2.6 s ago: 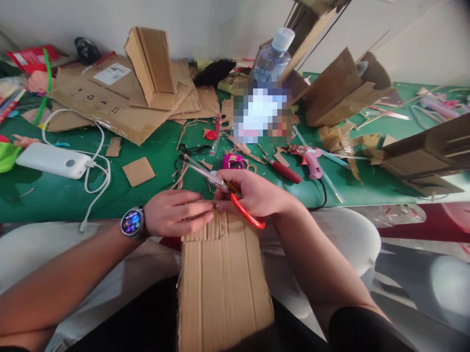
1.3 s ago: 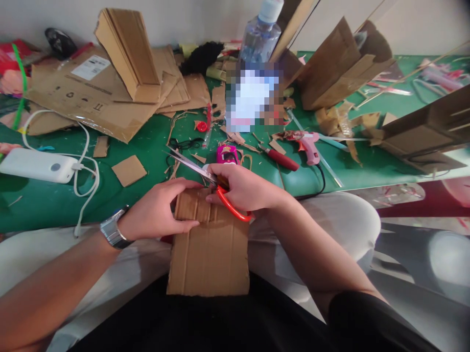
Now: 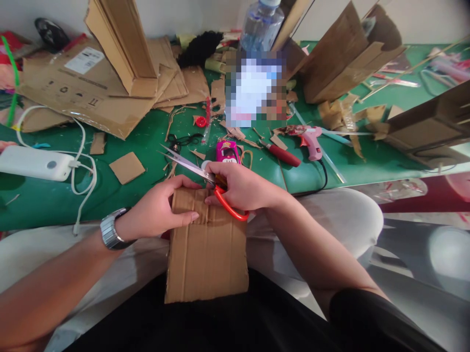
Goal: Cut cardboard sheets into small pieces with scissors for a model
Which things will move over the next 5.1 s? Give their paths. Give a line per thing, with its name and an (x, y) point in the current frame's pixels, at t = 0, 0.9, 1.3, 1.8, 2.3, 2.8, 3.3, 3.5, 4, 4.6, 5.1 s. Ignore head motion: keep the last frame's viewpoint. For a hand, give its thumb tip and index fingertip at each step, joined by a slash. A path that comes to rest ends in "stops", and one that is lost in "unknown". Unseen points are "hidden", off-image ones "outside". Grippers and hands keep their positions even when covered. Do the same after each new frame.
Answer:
red-handled scissors: (211, 181) (216, 179) (229, 182) (225, 182) (212, 184) (253, 145) (258, 170) (263, 154) (298, 132) (296, 129) (301, 128)
large cardboard sheet: (208, 248) (206, 246) (204, 248) (200, 251) (201, 250) (201, 233) (179, 152) (166, 118) (210, 138) (207, 144) (216, 157)
small creased cardboard rectangle: (193, 207) (194, 207) (200, 209) (198, 210) (192, 211) (180, 196) (126, 143) (107, 137) (156, 172) (156, 173) (163, 181)
left hand: (200, 213)/(197, 192) (199, 217)/(197, 187) (188, 224)/(201, 187) (183, 231)/(200, 190) (195, 213)/(198, 193) (189, 192)/(179, 193) (120, 132)/(120, 134) (105, 125)/(102, 128) (152, 158)/(153, 151) (157, 162)/(163, 158) (161, 169)/(167, 161)
right hand: (206, 202)/(211, 188) (206, 201)/(215, 188) (211, 202)/(222, 189) (208, 203)/(221, 191) (202, 208)/(213, 192) (212, 165)/(239, 161) (230, 205)/(244, 191) (226, 171)/(252, 168) (247, 149)/(280, 148) (250, 148)/(281, 144) (263, 139)/(261, 133)

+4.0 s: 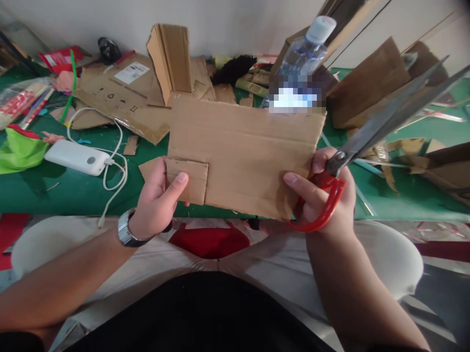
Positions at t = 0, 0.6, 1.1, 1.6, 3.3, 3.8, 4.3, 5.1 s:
red-handled scissors: (339, 163) (337, 159) (344, 160) (336, 164) (305, 177) (298, 183) (291, 190) (259, 200)
large cardboard sheet: (244, 156) (240, 161) (247, 176) (243, 178) (231, 181) (248, 201) (242, 139) (271, 149)
small creased cardboard rectangle: (187, 181) (187, 182) (191, 191) (188, 194) hidden (186, 189) (177, 178) (189, 174)
left hand: (187, 168)/(185, 161) (191, 173)/(194, 169) (192, 180)/(197, 172) (190, 183)/(192, 169) unknown
right hand: (281, 172)/(315, 175) (285, 172)/(316, 171) (301, 165)/(295, 157) (285, 171)/(277, 144) (280, 162)/(246, 159) unknown

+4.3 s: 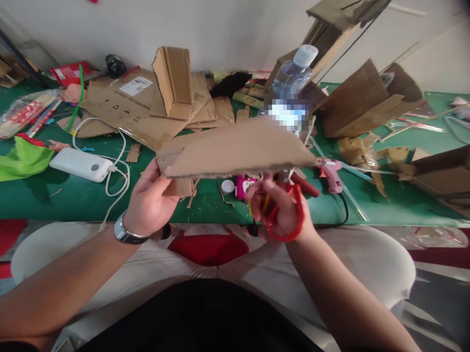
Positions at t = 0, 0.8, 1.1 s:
red-handled scissors: (285, 196) (255, 205) (259, 226)
large cardboard sheet: (239, 149) (265, 159) (237, 179)
small creased cardboard rectangle: (178, 185) (190, 181) (182, 175)
left hand: (177, 167)/(177, 160) (193, 178)/(195, 173) (186, 171)/(189, 165)
right hand: (265, 178)/(256, 187) (238, 220)/(234, 192) (237, 235)/(229, 213)

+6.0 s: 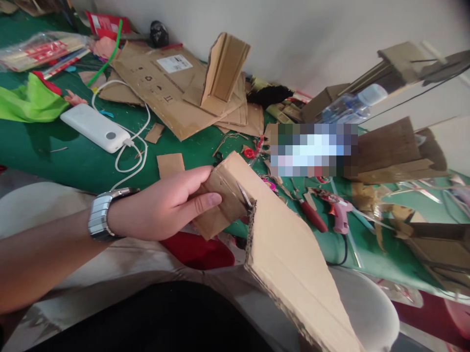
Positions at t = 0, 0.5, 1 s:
large cardboard sheet: (283, 249) (278, 238) (303, 212)
small creased cardboard rectangle: (218, 205) (213, 190) (210, 183)
left hand: (226, 198)/(223, 195) (225, 186)/(215, 187) (220, 174)/(216, 182)

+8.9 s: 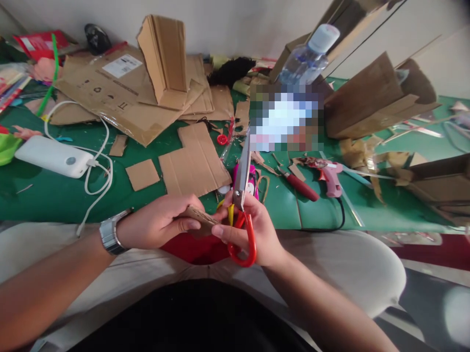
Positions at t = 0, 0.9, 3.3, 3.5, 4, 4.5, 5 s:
red-handled scissors: (241, 203) (242, 198) (203, 219) (202, 218) (213, 224) (205, 218) (205, 219)
small creased cardboard rectangle: (200, 219) (202, 204) (156, 184) (156, 184) (159, 180) stops
left hand: (203, 222)/(199, 223) (206, 218)/(212, 186) (172, 174)/(172, 177) (177, 178)/(171, 179) (168, 170)/(159, 167) (169, 171)/(164, 173) (170, 173)/(166, 175)
right hand: (210, 234)/(226, 208) (211, 213)/(228, 198) (193, 241)/(193, 216) (194, 240)/(193, 217) (199, 236)/(195, 214) (195, 239)/(194, 209) (196, 239)/(193, 212)

